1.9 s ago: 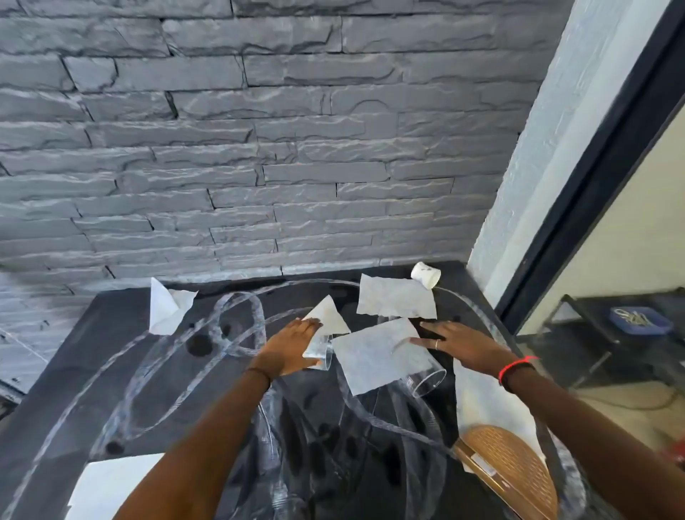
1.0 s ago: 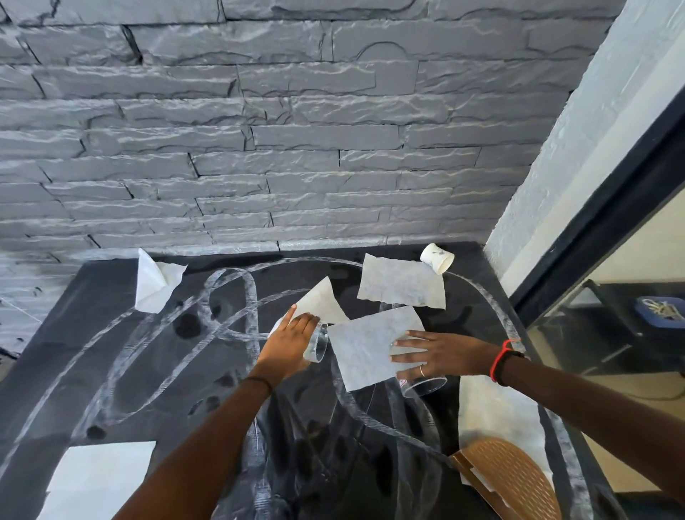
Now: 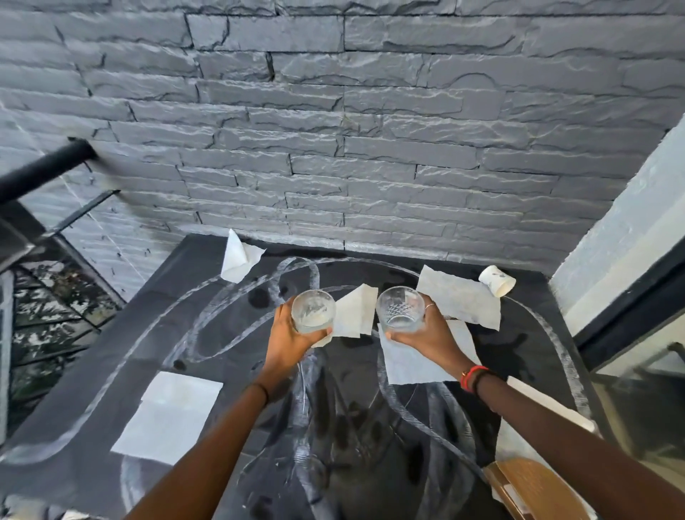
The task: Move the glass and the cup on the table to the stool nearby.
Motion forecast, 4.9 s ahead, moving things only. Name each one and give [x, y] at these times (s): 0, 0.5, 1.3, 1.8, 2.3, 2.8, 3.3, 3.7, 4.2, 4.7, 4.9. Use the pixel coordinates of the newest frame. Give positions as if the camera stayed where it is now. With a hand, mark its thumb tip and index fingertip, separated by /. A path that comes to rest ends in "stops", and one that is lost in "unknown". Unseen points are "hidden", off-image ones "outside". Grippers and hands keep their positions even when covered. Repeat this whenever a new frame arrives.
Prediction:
clear drinking glass: [312, 312] [187, 382] outside outside outside outside outside outside stops
clear patterned drinking glass: [399, 311] [266, 353] outside outside outside outside outside outside outside outside hidden
left hand: [332, 332]/[303, 298] [210, 397]/[169, 372] outside outside outside outside outside outside outside outside [219, 489]/[214, 471]
right hand: [385, 336]/[402, 296] [252, 380]/[273, 333] outside outside outside outside outside outside outside outside/[218, 468] [269, 484]/[291, 435]

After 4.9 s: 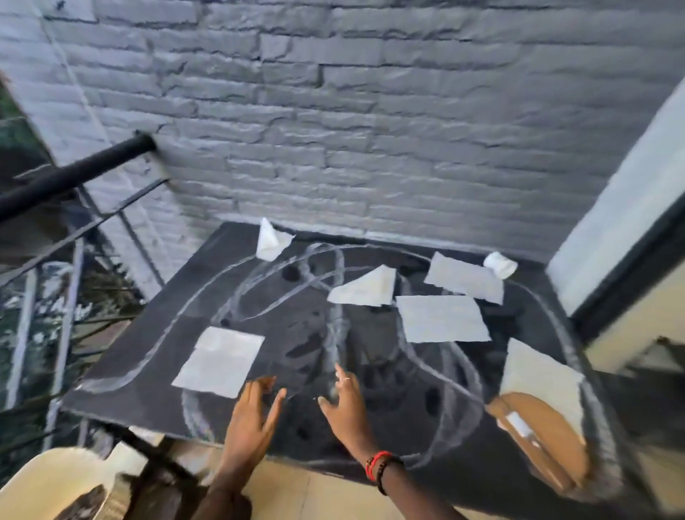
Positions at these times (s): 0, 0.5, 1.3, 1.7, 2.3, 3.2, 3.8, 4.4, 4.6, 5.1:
small white cup: [500, 265] [500, 265] [500, 265] [501, 264] [486, 258] [337, 354] outside outside outside outside
left hand: [282, 395]/[275, 386] [392, 322]/[382, 317] [442, 271]/[433, 269] [435, 271]/[429, 270] [417, 265]/[412, 265] [288, 365]/[283, 363] outside outside outside outside
right hand: [318, 399]/[334, 365] [438, 336]/[450, 319] [504, 282]/[528, 271] [490, 278]/[516, 260] [476, 268]/[496, 260] [323, 364]/[339, 346] outside/[169, 513] outside/[144, 513] outside/[143, 517] outside/[141, 507]

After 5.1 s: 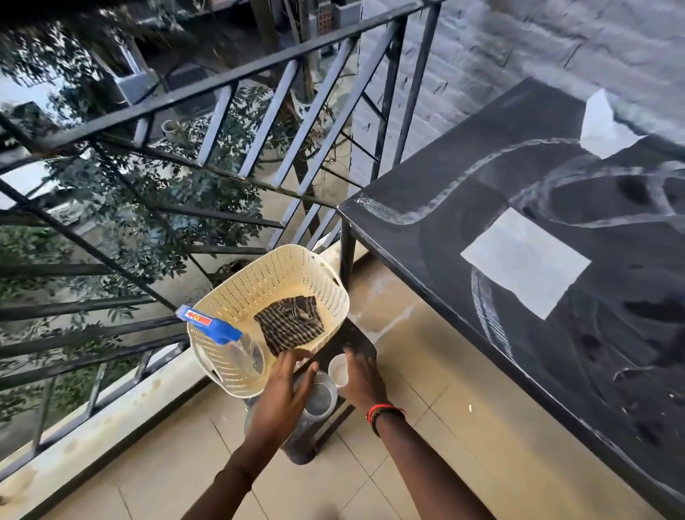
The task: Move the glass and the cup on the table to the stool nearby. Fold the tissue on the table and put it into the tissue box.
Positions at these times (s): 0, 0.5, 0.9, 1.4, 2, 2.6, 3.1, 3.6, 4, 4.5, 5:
small white cup: [339, 370] [344, 372] [357, 377] [357, 377] hidden hidden hidden hidden hidden hidden hidden
left hand: [316, 367]/[315, 361] [325, 365]/[323, 357] [392, 363]/[387, 355] [626, 392]/[633, 385] outside outside outside outside outside outside outside
right hand: [334, 385]/[346, 343] [346, 389]/[356, 339] [393, 400]/[392, 372] outside outside outside outside outside outside outside outside

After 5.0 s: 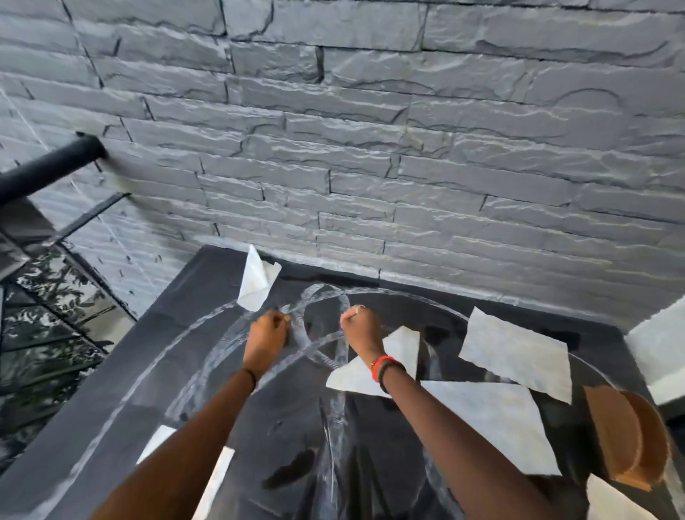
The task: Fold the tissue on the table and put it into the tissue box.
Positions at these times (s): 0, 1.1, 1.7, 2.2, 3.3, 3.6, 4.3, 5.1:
white tissue: [257, 280] [260, 278] [287, 287] [362, 345] [455, 491] [422, 472] [373, 509] [375, 506]
left hand: [284, 321]/[289, 326] [243, 289]/[245, 290] [274, 286]/[277, 280] [341, 339]/[339, 347] [413, 502]/[418, 475] [374, 445]/[385, 441] [325, 432]/[316, 432] [344, 385]/[349, 369]
right hand: [348, 321]/[341, 327] [282, 283]/[283, 288] [286, 281]/[282, 296] [364, 358]/[407, 308] [491, 405]/[483, 409] [479, 440]/[470, 446] [423, 493]/[445, 489] [401, 379]/[401, 375]

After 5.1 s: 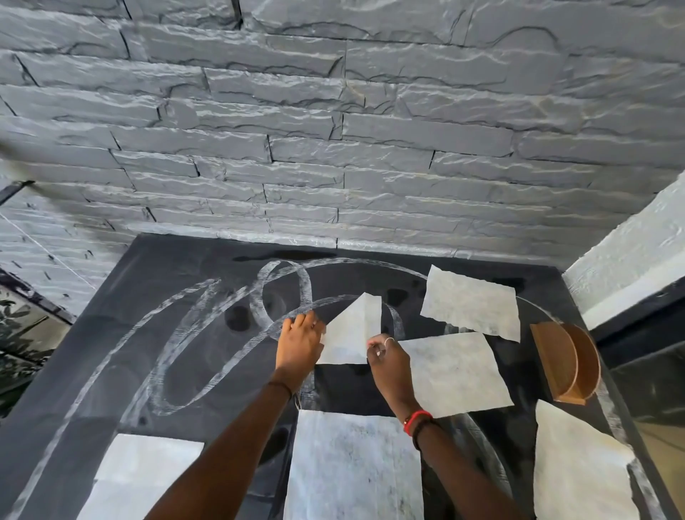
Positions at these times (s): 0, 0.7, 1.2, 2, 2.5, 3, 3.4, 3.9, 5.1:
white tissue: [351, 333] [353, 339] [390, 348] [354, 465] [363, 470] [363, 470] [363, 470] [363, 470] hidden
white tissue: [452, 373] [452, 373] [452, 373] [452, 373] [452, 373] [452, 373] [442, 375] [434, 356] [357, 474]
left hand: [314, 360]/[317, 344] [336, 320]/[337, 317] [324, 341]/[324, 339] [301, 427]/[293, 425] [294, 377]/[296, 382] [385, 345]/[379, 340] [391, 340]/[386, 341] [379, 333]/[390, 332] [278, 436]/[273, 416]
right hand: [369, 346]/[369, 342] [388, 333]/[385, 332] [444, 349]/[444, 352] [415, 453]/[415, 453] [462, 410]/[457, 414] [498, 357]/[499, 359] [485, 351]/[487, 353] [486, 347]/[484, 346] [416, 455]/[425, 452]

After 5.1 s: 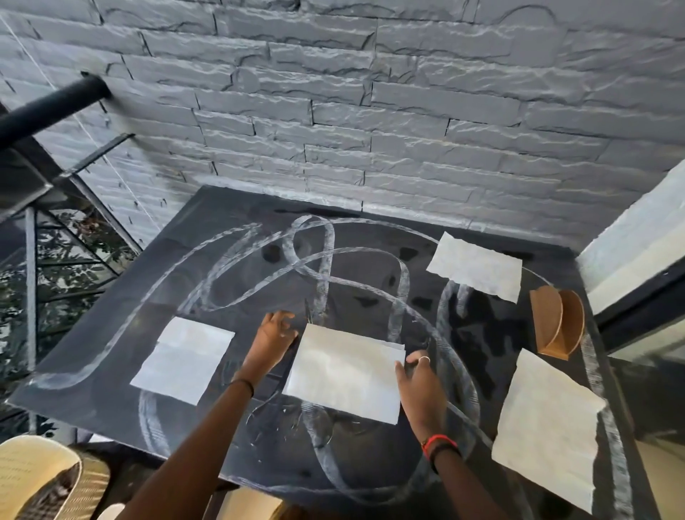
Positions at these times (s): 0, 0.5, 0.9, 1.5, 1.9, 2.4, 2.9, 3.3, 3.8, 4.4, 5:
white tissue: [183, 359] [183, 359] [183, 359] [197, 353] [226, 347] [315, 361] [349, 371] stops
white tissue: [549, 429] [549, 429] [549, 429] [549, 429] [549, 429] [549, 429] [549, 429] [549, 429] [549, 429] [542, 432] [499, 366]
left hand: [291, 335]/[289, 321] [178, 349]/[192, 334] [177, 339]/[171, 326] [200, 310]/[191, 311] [244, 301]/[238, 307] [297, 347]/[313, 336] [319, 352]/[312, 349] [328, 318]/[311, 320] [469, 338]/[468, 346] [552, 363]/[553, 347] [528, 336]/[498, 326]
right hand: [398, 363]/[407, 363] [295, 348]/[291, 347] [225, 343]/[222, 346] [195, 336]/[207, 319] [243, 319]/[245, 314] [363, 340]/[362, 340] [408, 354]/[405, 359] [420, 352]/[426, 361] [591, 394]/[581, 399] [582, 386]/[584, 388] [538, 320]/[532, 319]

